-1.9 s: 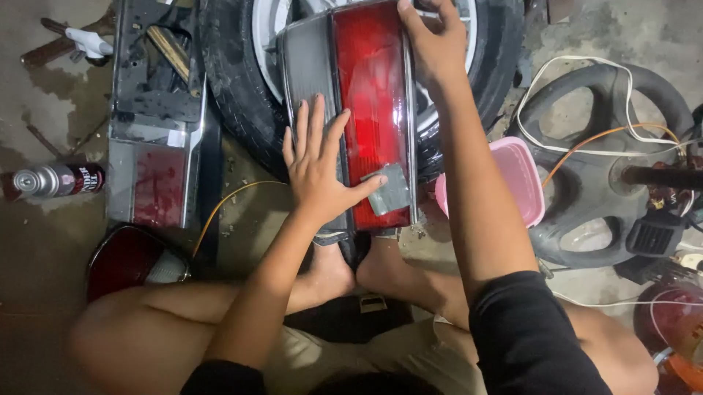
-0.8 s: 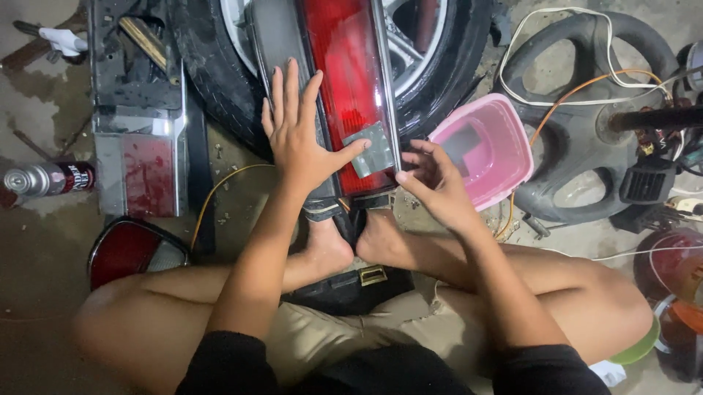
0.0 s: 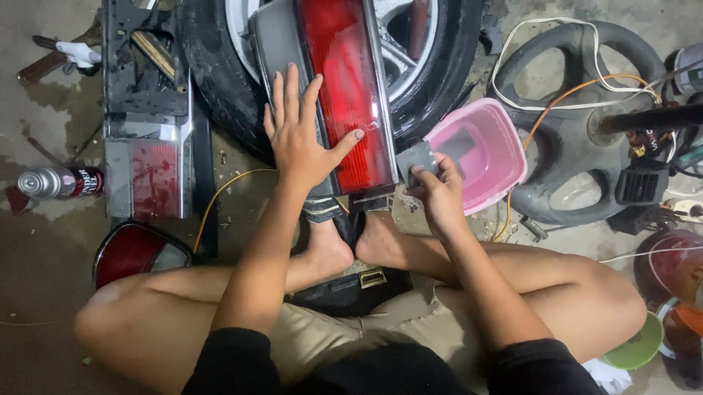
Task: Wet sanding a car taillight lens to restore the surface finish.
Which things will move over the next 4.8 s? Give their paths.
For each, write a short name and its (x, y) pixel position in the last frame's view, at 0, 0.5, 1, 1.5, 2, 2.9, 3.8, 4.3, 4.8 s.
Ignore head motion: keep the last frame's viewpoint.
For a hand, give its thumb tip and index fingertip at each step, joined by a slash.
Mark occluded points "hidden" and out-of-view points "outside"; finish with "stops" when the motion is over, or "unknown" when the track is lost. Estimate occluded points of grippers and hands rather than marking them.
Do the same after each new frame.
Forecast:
small grey sandpaper piece: (416, 162) (413, 176) (414, 166) (415, 166) (415, 177) (410, 160) (414, 163) (404, 129) (390, 39)
right hand: (418, 171)/(420, 158) (404, 172)/(413, 182) (399, 166)/(403, 167) (401, 164)/(403, 164) (404, 176)/(404, 180) (396, 156)/(404, 156) (401, 163)/(409, 160) (391, 130)/(400, 131) (380, 45)/(385, 40)

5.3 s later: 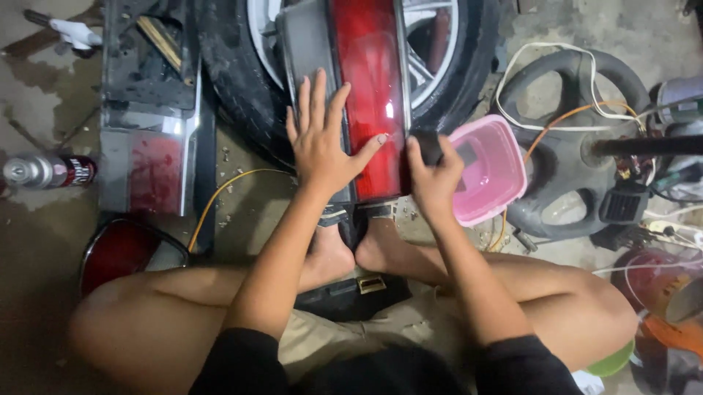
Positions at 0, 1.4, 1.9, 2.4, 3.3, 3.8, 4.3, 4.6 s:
small grey sandpaper piece: (426, 148) (423, 100) (447, 63) (399, 122) (375, 129) (369, 126) stops
left hand: (383, 139)/(346, 84) (381, 140)/(344, 86) (379, 139)/(347, 88) (374, 136)/(345, 89) (363, 131)/(355, 125) (359, 128)/(349, 116) (353, 132)/(346, 112) (353, 130)/(345, 109)
right hand: (412, 143)/(417, 141) (407, 97)/(412, 98) (447, 60)/(447, 53) (402, 131)/(406, 110) (462, 157)/(454, 172) (432, 129)/(421, 108) (374, 104)/(402, 55) (385, 45)/(393, 50)

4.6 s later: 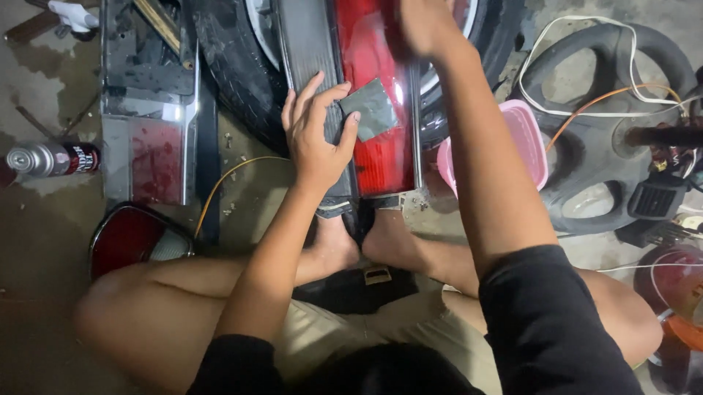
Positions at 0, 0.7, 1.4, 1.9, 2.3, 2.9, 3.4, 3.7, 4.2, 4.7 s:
small grey sandpaper piece: (368, 109) (368, 106) (368, 94) (386, 93) (386, 78) (390, 75) (386, 51) (386, 53) (384, 6) (383, 27)
left hand: (354, 115)/(344, 91) (351, 112)/(343, 88) (355, 106)/(343, 87) (360, 107)/(342, 75) (350, 113)/(357, 82) (357, 111)/(352, 80) (361, 113)/(352, 80) (363, 114)/(351, 82) (367, 117)/(351, 81) (364, 118)/(342, 75)
right hand: (394, 15)/(403, 21) (401, 161)/(412, 113) (351, 140)/(379, 100) (390, 117)/(399, 106) (367, 107)/(399, 74) (383, 101)/(409, 70) (381, 82)/(409, 44) (370, 100)/(412, 51) (368, 29)/outside (363, 67)/(409, 17)

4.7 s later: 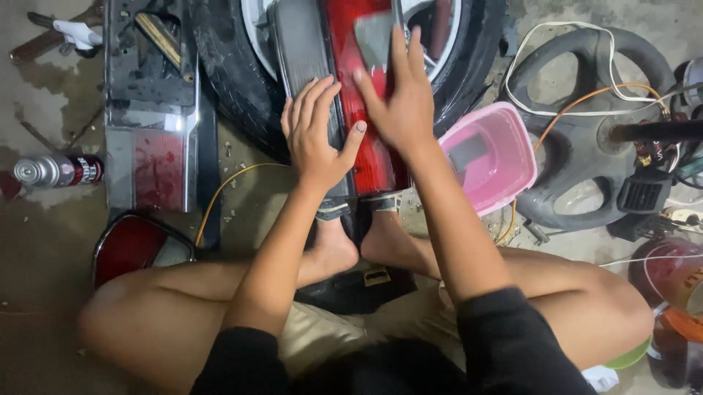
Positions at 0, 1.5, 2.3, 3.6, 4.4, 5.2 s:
small grey sandpaper piece: (376, 38) (380, 29) (387, 113) (393, 143) (385, 96) (397, 168)
right hand: (359, 76)/(401, 28) (365, 71)/(403, 21) (374, 157)/(408, 107) (376, 186)/(412, 137) (365, 135)/(408, 87) (380, 209)/(416, 161)

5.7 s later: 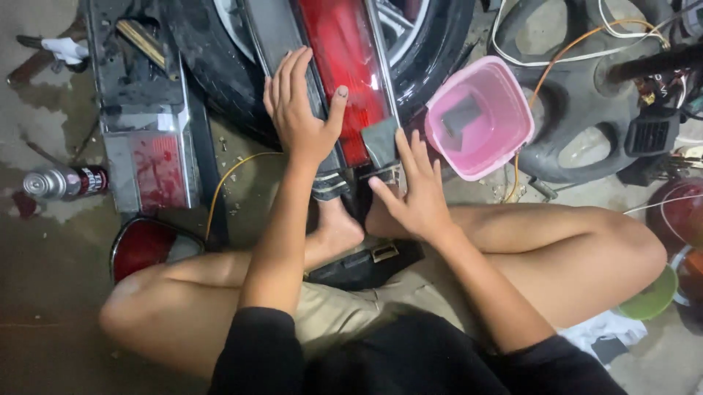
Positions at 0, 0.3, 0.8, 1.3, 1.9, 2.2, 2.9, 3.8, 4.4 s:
small grey sandpaper piece: (382, 142) (363, 81) (351, 24) (358, 61) (366, 105) (349, 95) (343, 97) stops
left hand: (344, 89)/(310, 53) (348, 93)/(310, 52) (338, 98)/(307, 52) (337, 99)/(303, 54) (354, 105)/(341, 68) (337, 99)/(335, 74) (334, 99)/(328, 76) (334, 103)/(328, 81) (333, 100)/(332, 88)
right hand: (374, 185)/(401, 133) (354, 127)/(384, 74) (339, 69)/(374, 16) unknown

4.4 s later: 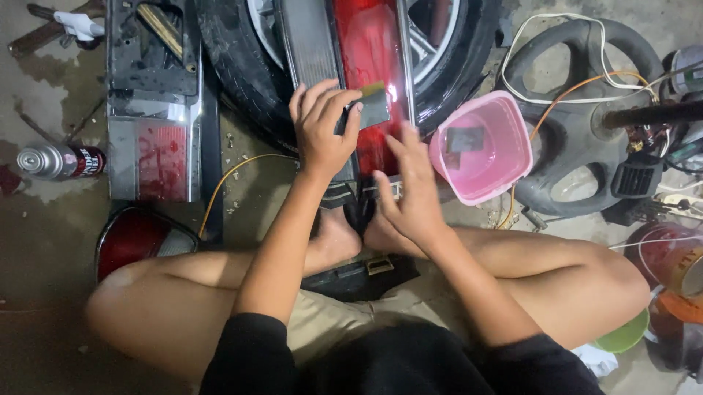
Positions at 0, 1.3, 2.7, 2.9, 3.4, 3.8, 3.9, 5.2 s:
small grey sandpaper piece: (369, 106) (419, 129) (407, 120) (399, 45) (384, 96) (395, 158) (389, 153) hidden
left hand: (358, 106)/(359, 95) (400, 50)/outside (360, 84)/(349, 40) (357, 81)/(351, 39) (346, 80)/(347, 41) (332, 79)/(336, 42) (332, 81)/(335, 43) (342, 65)/(343, 66)
right hand: (379, 175)/(389, 138) (412, 126)/(427, 120) (384, 116)/(444, 76) (373, 47)/(438, 8) (361, 98)/(430, 41) (367, 166)/(435, 106) (361, 159)/(430, 94) (370, 107)/(392, 66)

